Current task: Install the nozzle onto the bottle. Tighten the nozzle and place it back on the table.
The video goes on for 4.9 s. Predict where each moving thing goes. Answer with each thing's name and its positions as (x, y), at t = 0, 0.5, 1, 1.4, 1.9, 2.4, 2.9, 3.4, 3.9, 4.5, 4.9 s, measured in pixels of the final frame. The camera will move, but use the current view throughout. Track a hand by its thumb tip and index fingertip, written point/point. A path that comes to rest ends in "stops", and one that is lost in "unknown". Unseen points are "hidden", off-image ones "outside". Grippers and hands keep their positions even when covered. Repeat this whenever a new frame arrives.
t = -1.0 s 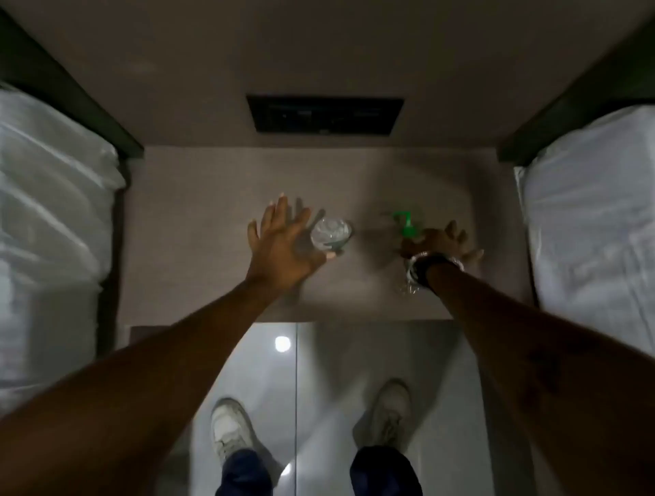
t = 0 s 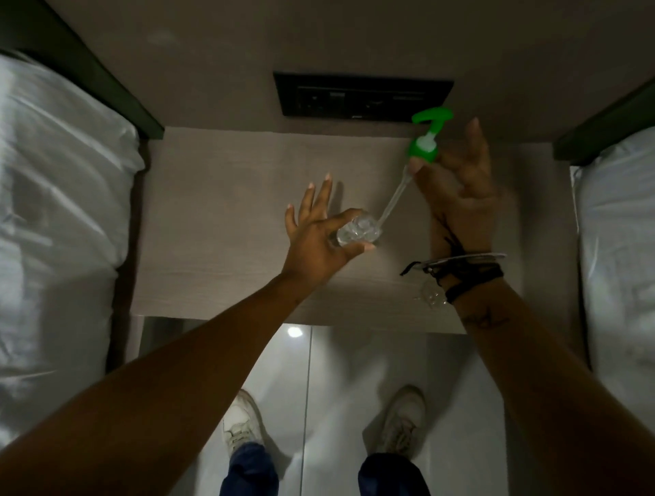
green pump nozzle: (424, 147) (386, 157) (364, 216) (367, 213) (368, 214) (369, 214) (370, 216) (367, 214) (372, 210) (373, 215) (374, 216)
right hand: (411, 161)/(424, 145) (378, 175)/(387, 158) (355, 231)/(369, 212) (353, 232)/(375, 202) (345, 234)/(361, 194) (344, 234)/(368, 193) (350, 229)/(367, 209) (346, 230)/(368, 192) (351, 222)/(369, 203) (356, 232)/(372, 194) (356, 234)/(364, 201)

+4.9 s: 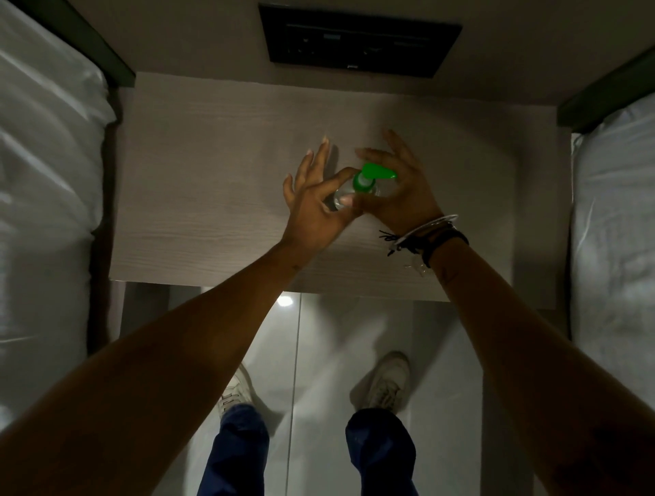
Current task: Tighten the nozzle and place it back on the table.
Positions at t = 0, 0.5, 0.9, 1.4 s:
right hand: (349, 198)/(358, 162) (356, 192)/(369, 165) (357, 171)/(390, 190) (349, 166)/(384, 193)

